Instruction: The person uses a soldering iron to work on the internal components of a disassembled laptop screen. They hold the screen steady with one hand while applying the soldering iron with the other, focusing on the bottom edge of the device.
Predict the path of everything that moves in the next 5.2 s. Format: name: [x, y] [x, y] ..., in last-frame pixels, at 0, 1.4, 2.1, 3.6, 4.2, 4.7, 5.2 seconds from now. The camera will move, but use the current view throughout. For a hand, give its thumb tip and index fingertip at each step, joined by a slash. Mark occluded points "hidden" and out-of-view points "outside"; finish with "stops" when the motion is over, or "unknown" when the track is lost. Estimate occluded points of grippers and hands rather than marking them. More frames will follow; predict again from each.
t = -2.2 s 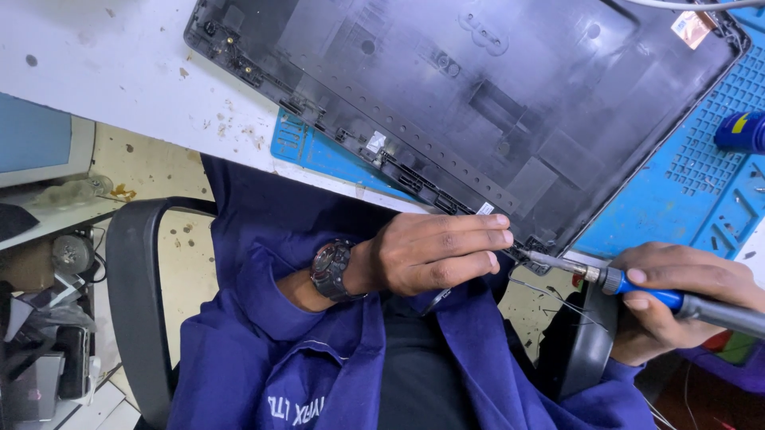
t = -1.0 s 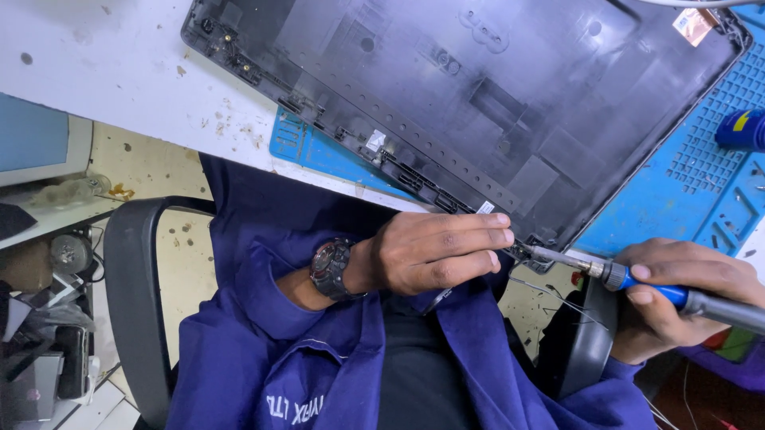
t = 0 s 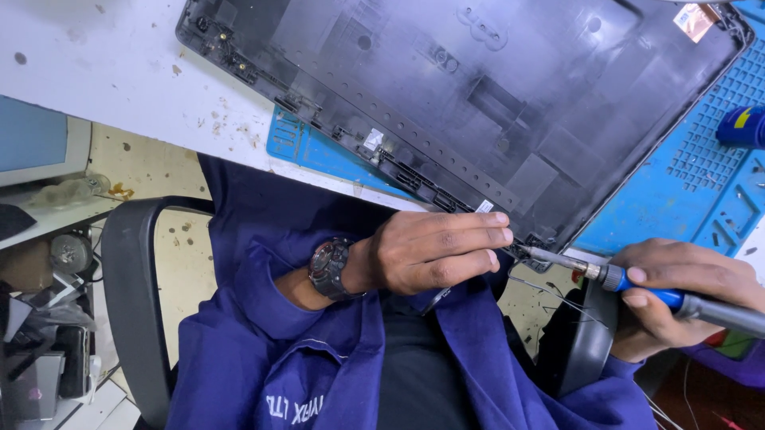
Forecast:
blue and grey soldering iron: [656, 293] [654, 296] [656, 297] [675, 294] [658, 301] stops
right hand: [631, 299]/[631, 273] [629, 303]/[631, 275] [630, 302]/[631, 277] [645, 294]/[657, 279] [623, 304]/[629, 290] [628, 299]/[633, 287] [620, 300]/[626, 286]

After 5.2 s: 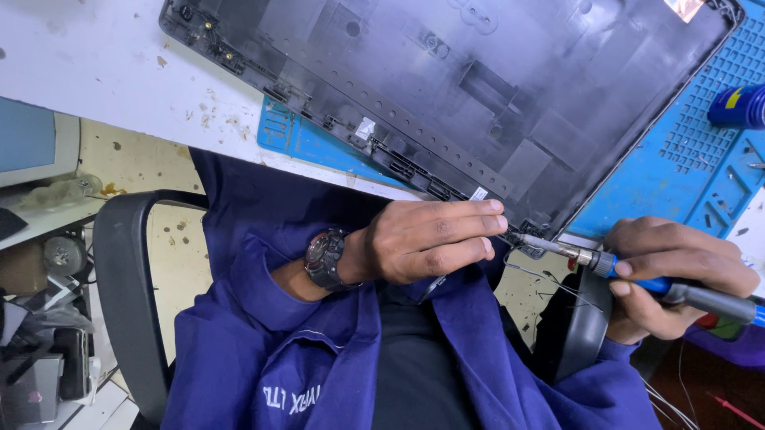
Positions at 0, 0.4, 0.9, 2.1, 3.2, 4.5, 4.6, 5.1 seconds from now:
blue and grey soldering iron: [650, 281] [654, 278] [653, 279] [657, 268] stops
right hand: [615, 282]/[620, 268] [622, 279]/[625, 266] [617, 278]/[623, 264] [623, 268]/[631, 252] stops

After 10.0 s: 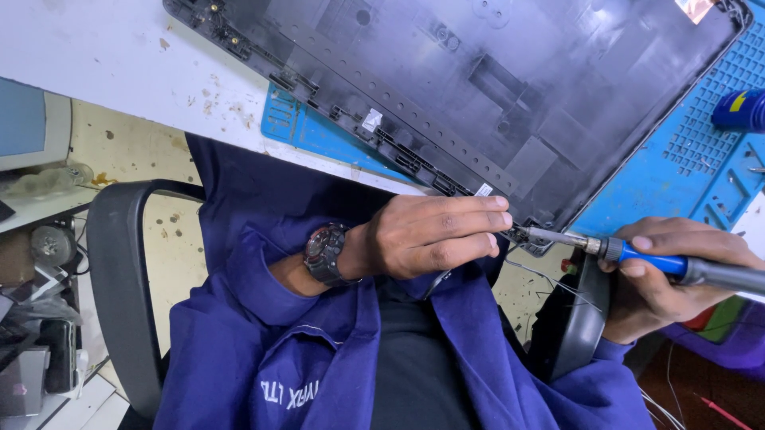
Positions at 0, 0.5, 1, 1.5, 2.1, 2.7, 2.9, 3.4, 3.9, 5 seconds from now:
blue and grey soldering iron: [659, 262] [662, 264] [661, 265] [661, 265] [658, 265] [674, 276] [669, 275] [656, 274] [663, 278] [655, 271]
right hand: [623, 264]/[641, 244] [623, 268]/[637, 247] [621, 266]/[638, 245] [623, 266]/[639, 246] [619, 269]/[634, 245] [646, 280]/[652, 261] [639, 276]/[654, 260] [618, 278]/[631, 261] [626, 278]/[638, 267] [625, 276]/[628, 252]

